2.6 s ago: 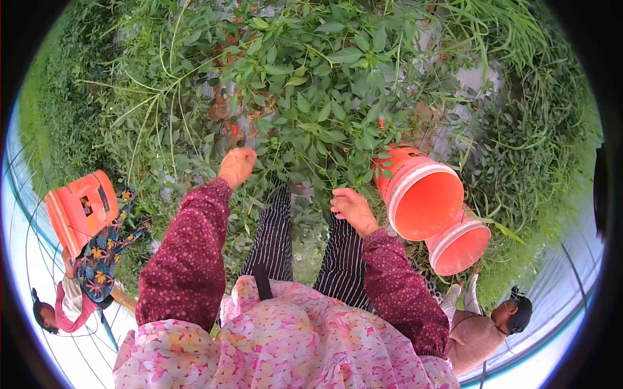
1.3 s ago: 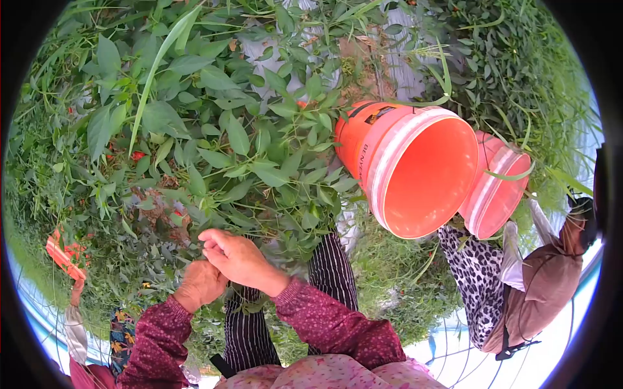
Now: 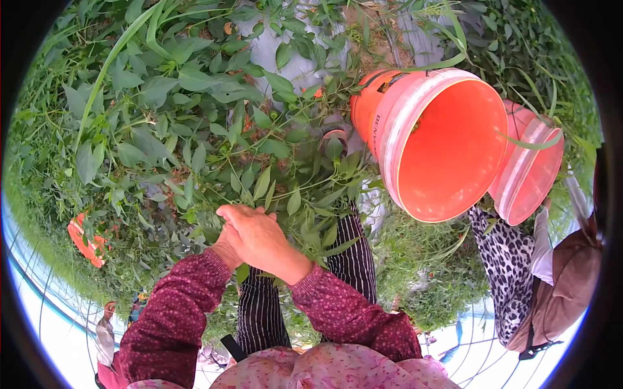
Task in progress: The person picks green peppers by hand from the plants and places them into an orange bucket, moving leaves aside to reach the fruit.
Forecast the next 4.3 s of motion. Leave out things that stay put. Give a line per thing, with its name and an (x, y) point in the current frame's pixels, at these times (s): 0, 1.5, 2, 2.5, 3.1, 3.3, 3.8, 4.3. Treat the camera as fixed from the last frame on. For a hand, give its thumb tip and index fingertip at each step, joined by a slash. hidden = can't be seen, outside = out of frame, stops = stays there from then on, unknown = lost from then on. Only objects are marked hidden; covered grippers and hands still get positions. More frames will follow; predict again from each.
leafy pepper plant: (268, 185) (284, 217) (261, 244) (262, 233) (257, 227) (255, 225) (249, 225) (246, 230)
handful of green peppers: hidden hidden hidden (247, 238) hidden hidden hidden (156, 202)
left hand: (262, 235)/(265, 221) (256, 207)/(263, 197) (224, 241)/(238, 229) (230, 242)/(242, 229) (232, 257)/(235, 238) (234, 257)/(234, 241) (231, 260)/(227, 246) (166, 206)/(167, 196)
right hand: (229, 226)/(226, 209) (234, 254)/(235, 252) (240, 219)/(240, 216) (255, 248)/(251, 234) (246, 239)/(254, 211) (241, 239)/(251, 207) (231, 251)/(215, 228) (228, 261)/(224, 250)

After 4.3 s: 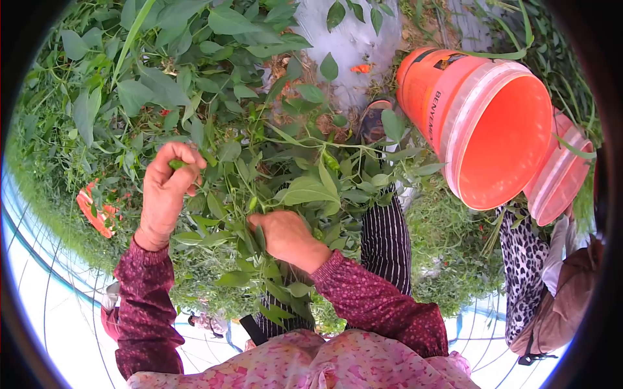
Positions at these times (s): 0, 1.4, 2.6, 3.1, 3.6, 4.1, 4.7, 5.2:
leafy pepper plant: (273, 199) (303, 196) (312, 196) (310, 198) (329, 176) (328, 192) (328, 184) (326, 164)
handful of green peppers: (180, 165) hidden hidden (293, 151) (381, 210) (421, 259) (496, 273) (490, 114)
left hand: (192, 170)/(195, 158) (270, 155)/(267, 154) (271, 167)/(270, 148) (308, 162)/(301, 146) (370, 219)/(377, 199) (394, 256)/(407, 245) (467, 279)/(481, 265) (475, 177)/(478, 178)
right hand: (258, 236)/(253, 223) (253, 242)/(253, 242) (258, 243)/(263, 246) (250, 242)/(255, 244) (248, 251)/(240, 239) (257, 208)/(271, 217) (270, 207)/(284, 208) (276, 221)/(284, 216)

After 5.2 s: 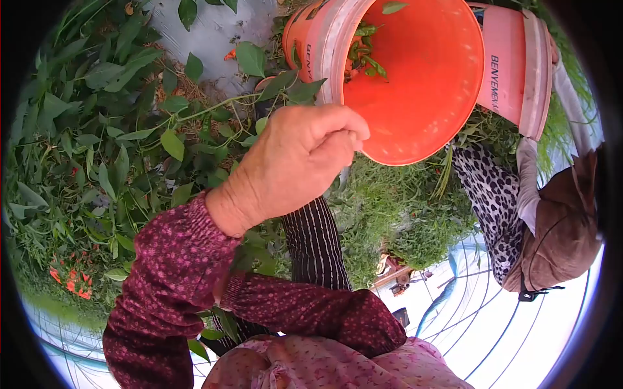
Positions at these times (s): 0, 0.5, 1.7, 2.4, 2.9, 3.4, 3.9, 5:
leafy pepper plant: (214, 170) (216, 167) (237, 194) (223, 168) (221, 177) (219, 174) (218, 177) (239, 192)
left hand: (349, 142)/(360, 140) (321, 148)/(321, 144) (266, 141)/(270, 139) (281, 179)/(286, 170) (284, 196)/(286, 186) (288, 195)/(282, 194) (292, 188)/(290, 185) (198, 112)/(197, 111)
right hand: (180, 245)/(193, 234) (189, 250)/(196, 236) (172, 289)/(161, 270) (174, 298)/(164, 279) (184, 297)/(176, 278) (187, 291)/(176, 274) (185, 293)/(175, 276) (178, 281)/(167, 265)

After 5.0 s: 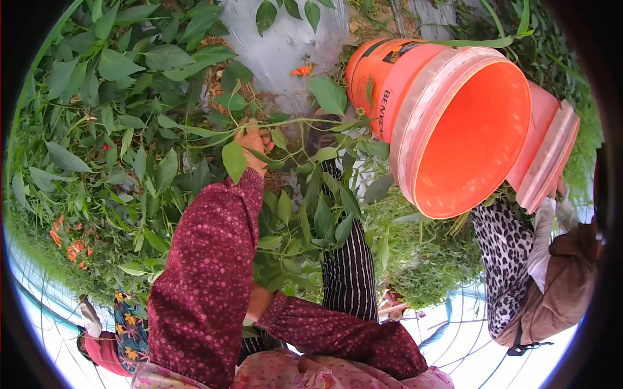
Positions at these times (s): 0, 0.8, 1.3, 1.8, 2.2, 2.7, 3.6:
leafy pepper plant: (287, 214) (275, 221) (277, 218) (278, 213) (272, 224) (267, 231) (246, 226)
handful of green peppers: hidden (263, 168) hidden hidden hidden (236, 194) (173, 186)
left hand: (254, 121)/(251, 119) (263, 155)/(265, 159) (246, 144)/(248, 145) (268, 158)/(275, 161) (261, 172)/(260, 169) (237, 166)/(236, 160) (173, 208)/(172, 199)
right hand: (206, 290)/(196, 271) (189, 286)/(183, 271) (192, 284)/(185, 274) (221, 263)/(203, 260) (188, 291)/(181, 275) (202, 282)/(206, 278) (192, 247)/(181, 228)

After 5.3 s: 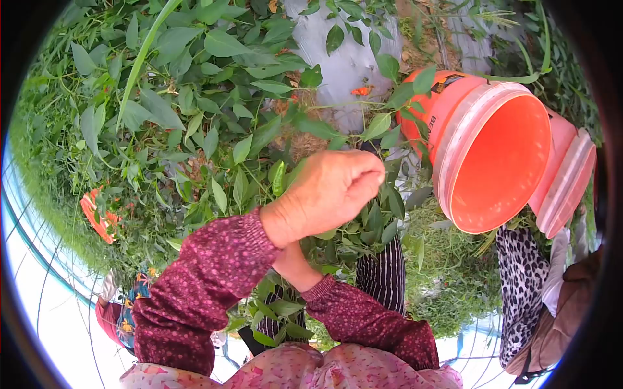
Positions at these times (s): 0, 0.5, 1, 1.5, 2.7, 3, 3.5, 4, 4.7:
leafy pepper plant: (326, 238) (322, 227) (315, 215) (301, 211) (309, 198) (309, 196) (332, 214) stops
leafy pepper plant: (185, 73) (185, 73) (185, 73) (185, 73) (173, 76) (164, 82) (220, 189) (196, 206) (226, 212)
handful of green peppers: (279, 178) (292, 203) (272, 174) (198, 139) hidden hidden hidden (129, 241) (215, 266)
left hand: (376, 182)/(376, 177) (288, 216)/(287, 197) (265, 184)/(262, 174) (215, 148)/(212, 137) (184, 105)/(182, 96) (159, 80)/(160, 72) (213, 237)/(219, 216) (133, 237)/(131, 224) (231, 272)/(224, 250)
right hand: (254, 234)/(252, 227) (251, 240)/(251, 232) (262, 228)/(256, 226) (255, 234)/(254, 225) (242, 234)/(241, 202) (242, 234)/(241, 203) (251, 219)/(244, 193) (214, 263)/(196, 243) (222, 261)/(217, 246)

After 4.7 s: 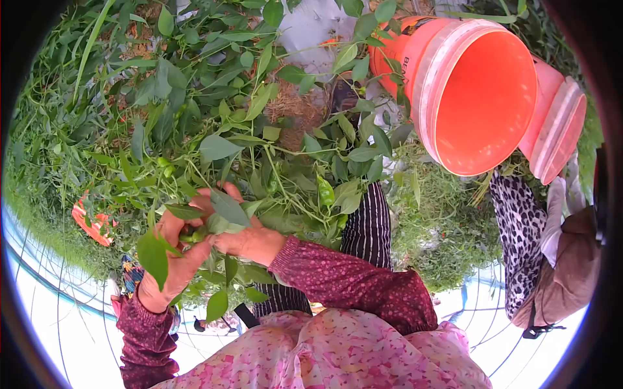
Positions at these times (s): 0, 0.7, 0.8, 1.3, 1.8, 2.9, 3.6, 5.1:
leafy pepper plant: (200, 180) (208, 164) (212, 162) (222, 156) (226, 155) (235, 148) (218, 141) (168, 139)
handful of green peppers: (193, 236) (217, 262) (241, 232) hidden hidden (385, 192) hidden (475, 125)
left hand: (211, 240)/(200, 218) (243, 266)/(239, 257) (258, 240)/(263, 230) (315, 204)/(314, 201) (209, 196)/(210, 172) (361, 189)/(379, 181) (317, 227)/(321, 218) (483, 201)/(480, 144)
right hand: (205, 232)/(198, 218) (203, 232)/(201, 219) (211, 237)/(207, 223) (218, 249)/(212, 232) (222, 182)/(208, 160) (220, 185)/(216, 192) (206, 193)/(206, 192) (215, 194)/(208, 198)

